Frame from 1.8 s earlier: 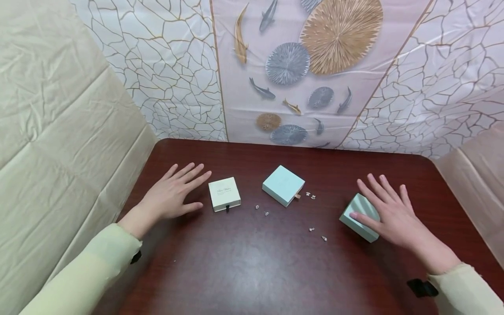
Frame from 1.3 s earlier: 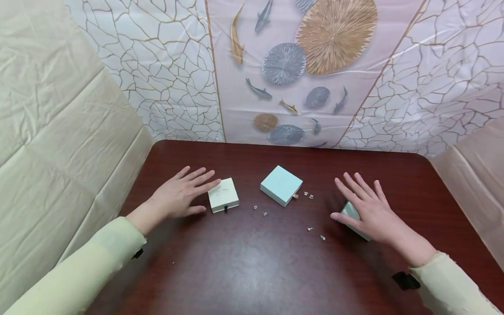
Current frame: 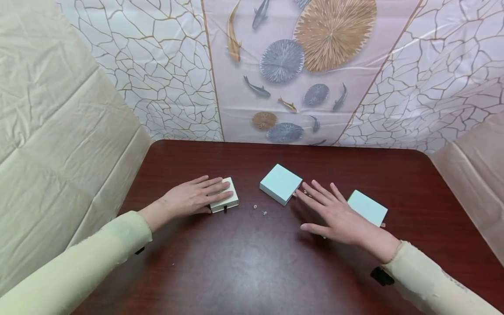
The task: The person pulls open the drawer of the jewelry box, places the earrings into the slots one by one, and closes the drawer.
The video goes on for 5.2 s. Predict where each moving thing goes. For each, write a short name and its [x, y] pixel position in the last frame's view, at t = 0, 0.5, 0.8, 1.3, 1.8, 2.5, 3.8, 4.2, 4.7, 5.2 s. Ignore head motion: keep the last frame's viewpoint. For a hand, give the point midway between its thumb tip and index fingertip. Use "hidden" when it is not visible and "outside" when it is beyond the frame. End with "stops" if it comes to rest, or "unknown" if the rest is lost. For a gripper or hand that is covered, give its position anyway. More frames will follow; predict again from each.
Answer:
cream jewelry box with drawer: [224, 194] [223, 194] [223, 194] [222, 195] [223, 196] [221, 194] [222, 193] [220, 192] [214, 192] [211, 192]
left hand: [225, 203] [227, 203] [227, 203] [227, 204] [232, 202] [235, 197] [233, 198] [233, 196] [228, 195] [225, 194]
right hand: [303, 207] [291, 212] [286, 212] [275, 208] [270, 210] [264, 215] [258, 211] [253, 205] [242, 194] [238, 190]

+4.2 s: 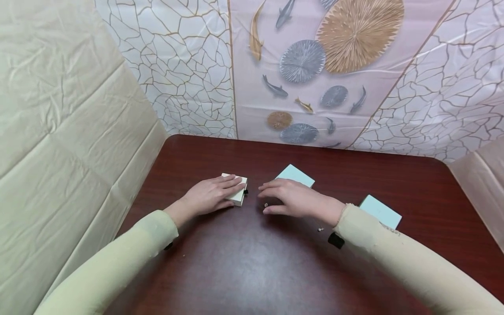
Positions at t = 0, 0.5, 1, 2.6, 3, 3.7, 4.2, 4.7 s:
right hand: [266, 203] [255, 192] [250, 188] [246, 187] [246, 187] [249, 188] [254, 189] [258, 189]

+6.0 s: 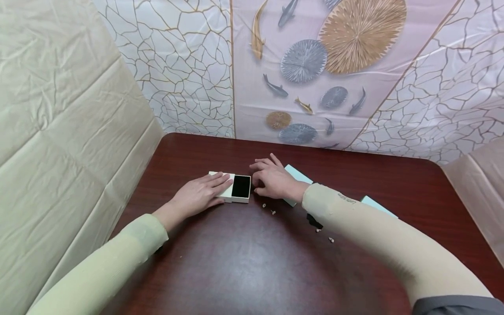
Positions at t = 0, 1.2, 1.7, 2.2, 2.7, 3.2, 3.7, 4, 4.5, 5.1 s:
small silver stud earring: [264, 206] [263, 206] [263, 205] [262, 201] [255, 192] [247, 184] [244, 182] stops
right hand: [262, 189] [271, 204] [270, 204] [269, 200] [262, 191] [253, 183] [251, 182] stops

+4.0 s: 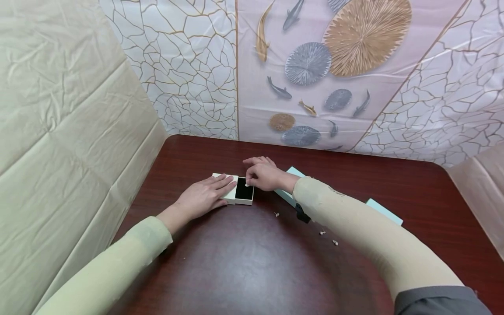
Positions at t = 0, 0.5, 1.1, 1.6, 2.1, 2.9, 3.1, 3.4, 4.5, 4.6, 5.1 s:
right hand: [254, 184] [253, 185] [252, 185] [251, 184] [253, 185] [253, 186] [254, 185] [257, 183] [280, 202] [281, 204] [283, 212]

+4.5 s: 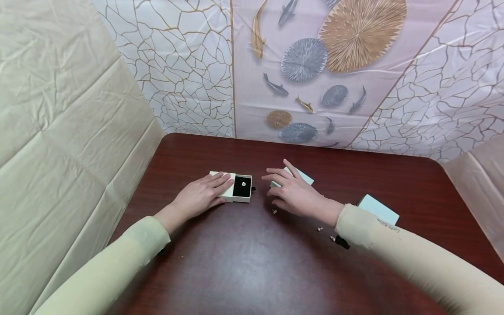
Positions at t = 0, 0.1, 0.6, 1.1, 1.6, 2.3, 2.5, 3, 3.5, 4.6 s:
small silver stud earring: [275, 212] [275, 212] [275, 212] [274, 212] [273, 210] [264, 203] [259, 199] [251, 192] [247, 189] [243, 190]
right hand: [277, 200] [278, 202] [280, 209] [280, 210] [277, 209] [268, 201] [264, 197] [256, 190] [252, 188] [250, 189]

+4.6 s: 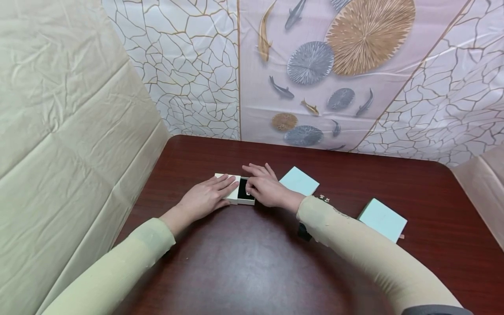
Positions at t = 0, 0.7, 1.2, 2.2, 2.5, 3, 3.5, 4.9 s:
right hand: [255, 191] [255, 191] [254, 191] [266, 188] [265, 191] [264, 191] [261, 191] [251, 191]

